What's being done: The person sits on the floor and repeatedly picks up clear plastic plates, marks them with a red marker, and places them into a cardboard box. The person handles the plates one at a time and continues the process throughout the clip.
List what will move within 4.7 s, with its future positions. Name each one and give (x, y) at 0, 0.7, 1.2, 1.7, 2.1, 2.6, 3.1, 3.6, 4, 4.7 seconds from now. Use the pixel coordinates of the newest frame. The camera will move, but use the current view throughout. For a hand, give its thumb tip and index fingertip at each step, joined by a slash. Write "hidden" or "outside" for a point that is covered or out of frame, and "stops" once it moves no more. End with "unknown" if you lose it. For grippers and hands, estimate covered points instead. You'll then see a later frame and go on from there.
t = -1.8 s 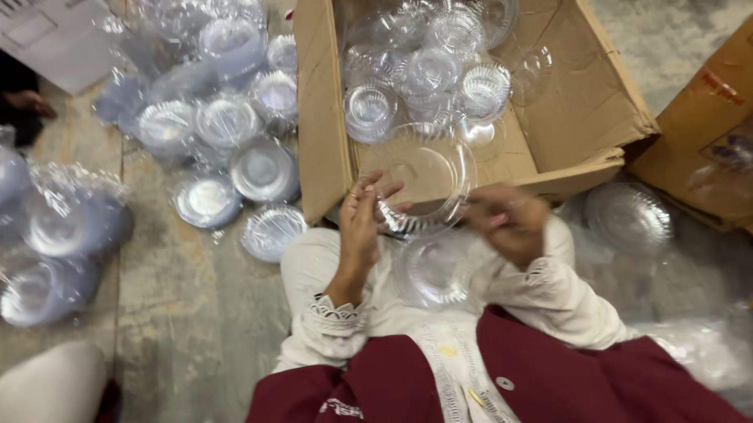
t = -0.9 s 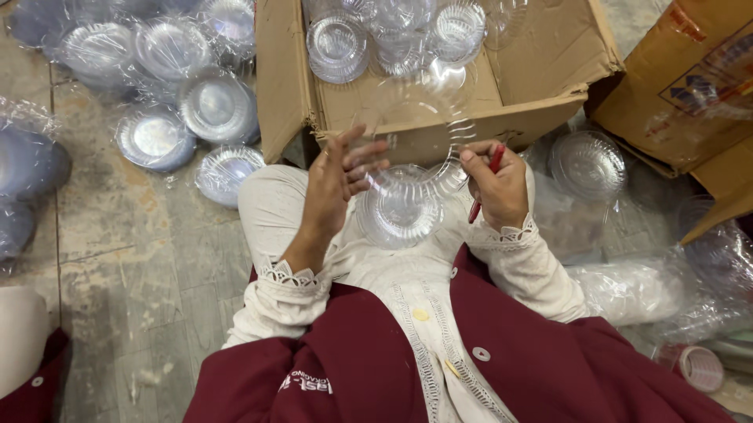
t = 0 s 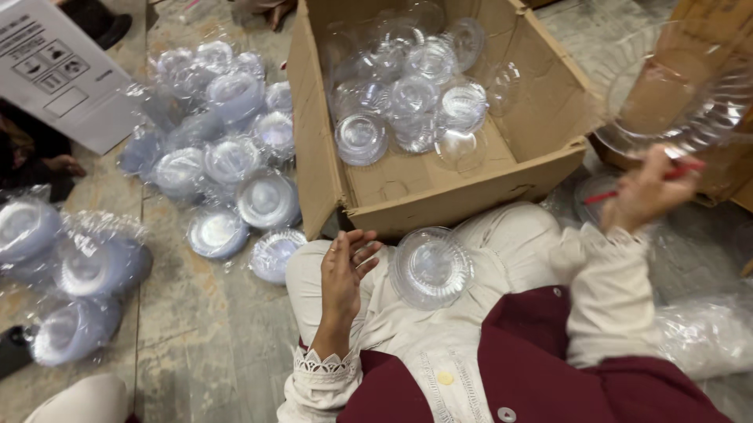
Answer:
red-handled knife: (659, 176) (486, 240) (489, 239) (493, 207) (477, 218) (474, 214) (484, 204) (476, 203) (460, 209) (482, 197)
clear plastic plate: (673, 89) (751, 102) stops
clear plastic plate: (432, 268) (415, 242) (409, 240) (396, 236) (380, 224) (401, 205) (411, 186) (412, 176) (400, 184) (408, 177)
left hand: (340, 237)/(360, 234) (391, 256)/(396, 243) (410, 258)/(420, 253) (389, 255)/(385, 232) (366, 249)/(370, 235) (381, 230)/(388, 216) (403, 206)/(408, 194) (403, 196)/(406, 183) (393, 206)/(394, 195) (410, 195)/(419, 183)
right hand: (640, 137)/(655, 142) (462, 238)/(461, 236) (463, 231)/(463, 229) (476, 201)/(469, 193) (457, 249)/(470, 216) (454, 253)/(462, 200) (458, 237)/(477, 198) (455, 222)/(473, 201) (437, 222)/(459, 208) (459, 194)/(462, 192)

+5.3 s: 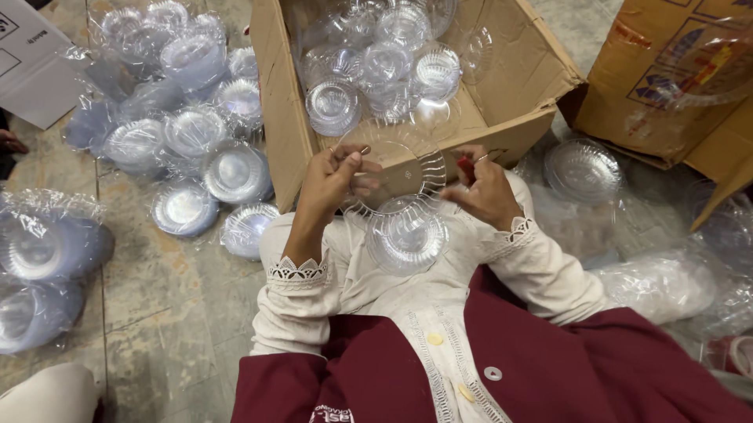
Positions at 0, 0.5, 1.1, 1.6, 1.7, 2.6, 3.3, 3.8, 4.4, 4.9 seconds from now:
red-handled knife: (465, 167) (459, 184) (452, 189) (512, 172) (500, 178) (475, 199) (467, 194) (476, 185) (492, 184) (492, 167)
clear plastic plate: (385, 168) (390, 177) (389, 164) (422, 159) (431, 166) (416, 173) (418, 155) (431, 143) (432, 156) (424, 158)
left hand: (357, 152)/(367, 147) (360, 156)/(370, 152) (352, 144)/(363, 141) (385, 140)/(395, 135) (394, 145)/(406, 140) (381, 164)/(388, 158) (380, 157)/(386, 146) (397, 152)/(402, 137) (414, 168)/(415, 153) (399, 160)/(411, 153)
right hand: (437, 194)/(460, 157) (436, 228)/(459, 183) (435, 209)/(452, 188) (475, 205)/(505, 175) (471, 213)/(500, 178) (451, 227)/(474, 201) (442, 219)/(469, 193) (458, 188)/(472, 186) (469, 167)/(472, 173) (458, 206)/(488, 163)

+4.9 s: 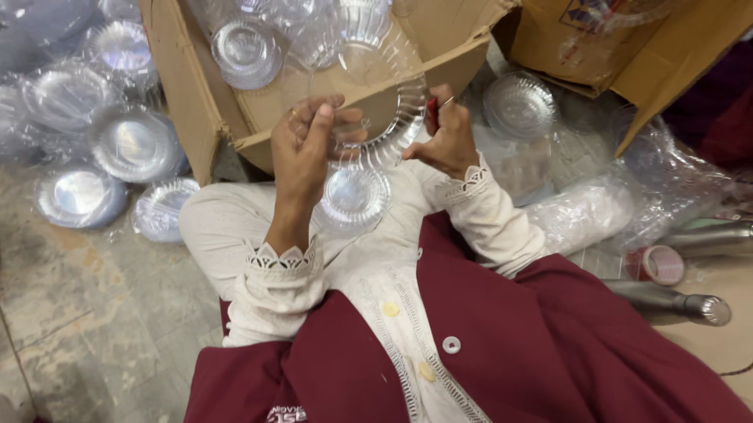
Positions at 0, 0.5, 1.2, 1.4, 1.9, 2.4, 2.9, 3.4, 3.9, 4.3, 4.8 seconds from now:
red-handled knife: (431, 108) (412, 127) (366, 146) (459, 122) (286, 33) (280, 36) outside (385, 123) (355, 164) (337, 201) (339, 215)
clear plastic plate: (353, 103) (345, 93) (297, 80) (356, 186) (344, 187) stops
stack of clear plastic plates: (247, 52) (247, 52) (247, 52) (247, 52) (247, 52) (246, 46) (257, 11) (320, 134) (318, 217) (317, 248) (316, 244)
left hand: (323, 108)/(337, 98) (323, 106)/(332, 94) (294, 117)/(291, 97) (316, 170)/(326, 176) (293, 139)/(284, 137) (312, 125)/(297, 111) (282, 101)/(271, 91) (306, 156)/(288, 129) (244, 200)/(283, 186) (286, 206)/(298, 193) (293, 215)/(289, 198)
right hand: (397, 155)/(426, 104) (393, 146)/(407, 117) (356, 147)/(373, 142) (431, 115)/(449, 121) (279, 52)/(299, 37) (234, 39)/(269, 47) (249, 5)/outside (350, 138)/(354, 114) (329, 173)/(327, 156) (316, 229)/(309, 181) (332, 254)/(331, 195)

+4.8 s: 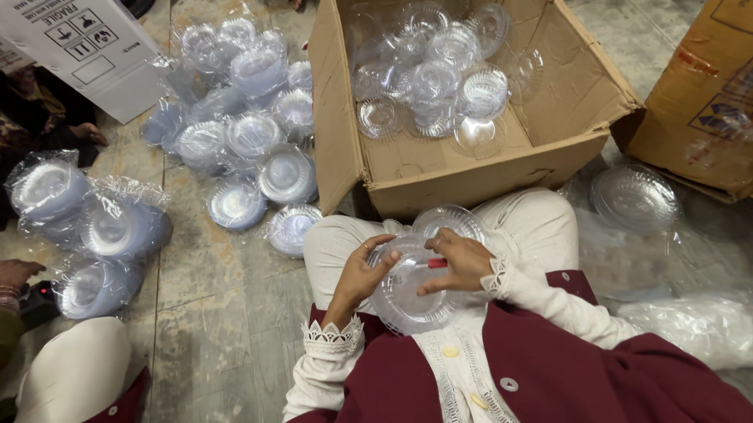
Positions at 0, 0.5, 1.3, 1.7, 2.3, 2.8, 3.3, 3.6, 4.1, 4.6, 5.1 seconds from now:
red-handled knife: (435, 263) (449, 250) (448, 253) (429, 265) (486, 202) (561, 237) (546, 242) (497, 233) (502, 235) (522, 236) (489, 217)
stack of clear plastic plates: (414, 283) (417, 282) (348, 256) (350, 258) (382, 263) (355, 252) (342, 254) (389, 260) (421, 277) (366, 293) (364, 291)
clear plastic plate: hidden hidden hidden (373, 228) (424, 206) (501, 198) (485, 215) (434, 251) (444, 250) (455, 207) (399, 218)
left hand: (397, 254)/(395, 239) (386, 248)/(389, 236) (312, 259)/(311, 257) (310, 261)/(314, 256) (343, 260)/(347, 253) (318, 251)/(321, 242) (302, 257)/(307, 250) (347, 252)/(348, 244) (386, 261)/(384, 253) (336, 272)/(294, 257) (380, 249)/(384, 236)
right hand: (423, 297)/(431, 245) (431, 279)/(446, 238) (417, 259)/(422, 253) (425, 252)/(400, 244) (461, 199)/(466, 200) (547, 216)/(549, 219) (531, 223)/(527, 228) (468, 235)/(474, 227) (481, 230)/(481, 235) (500, 219)/(503, 215) (491, 224)/(478, 220)

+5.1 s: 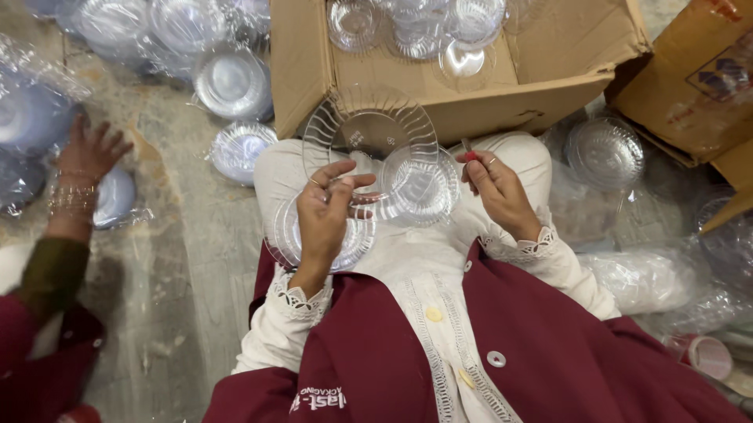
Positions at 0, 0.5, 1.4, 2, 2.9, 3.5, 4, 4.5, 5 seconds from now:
red-handled knife: (469, 156) (454, 159) (454, 157) (445, 165) (436, 169) (427, 170) (462, 146) (448, 168) (440, 166)
clear plastic plate: (371, 147) (376, 159) (374, 144) (376, 143) (369, 133) (366, 124) (393, 125) (381, 155) (375, 143)
left hand: (345, 181)/(350, 166) (342, 170)/(354, 171) (341, 156)/(352, 157) (346, 157)/(357, 156) (343, 157)/(353, 152) (347, 156)/(355, 145) (365, 150)/(366, 134) (343, 148)/(357, 146) (338, 140)/(352, 136)
right hand: (471, 164)/(457, 158) (428, 212)/(449, 158) (430, 194)/(456, 166) (420, 197)/(447, 171) (413, 189)/(437, 172) (403, 183)/(426, 175) (440, 133)/(442, 139) (420, 212)/(449, 167) (417, 198)/(443, 176)

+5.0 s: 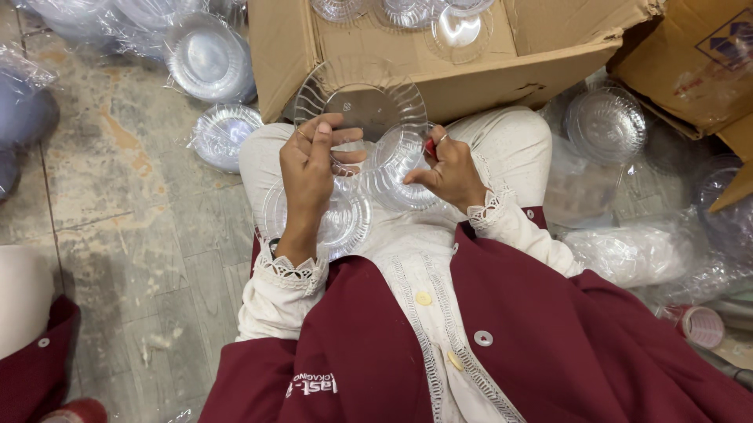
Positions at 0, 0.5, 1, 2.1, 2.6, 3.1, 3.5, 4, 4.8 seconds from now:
red-handled knife: (429, 146) (419, 148) (453, 124) (409, 162) (500, 137) (375, 159) (375, 160) (434, 169) (438, 145)
clear plastic plate: (361, 123) (355, 100) (386, 128) (355, 101) (437, 139) (414, 163) stops
clear plastic plate: hidden hidden hidden hidden hidden (322, 209) (326, 207) (359, 125) (363, 129)
left hand: (322, 123)/(337, 117) (324, 125)/(334, 110) (352, 130)/(360, 116) (328, 127)/(340, 114) (318, 155)/(285, 125) (288, 186)/(276, 184) (246, 189)/(246, 193) (343, 156)/(337, 137) (328, 149)/(336, 143)
right hand: (406, 179)/(433, 155) (392, 167)/(421, 154) (430, 112)/(431, 112) (386, 179)/(409, 163) (468, 135)/(473, 133) (361, 179)/(370, 163) (361, 168)/(367, 167) (416, 154)/(419, 156) (421, 183)/(443, 150)

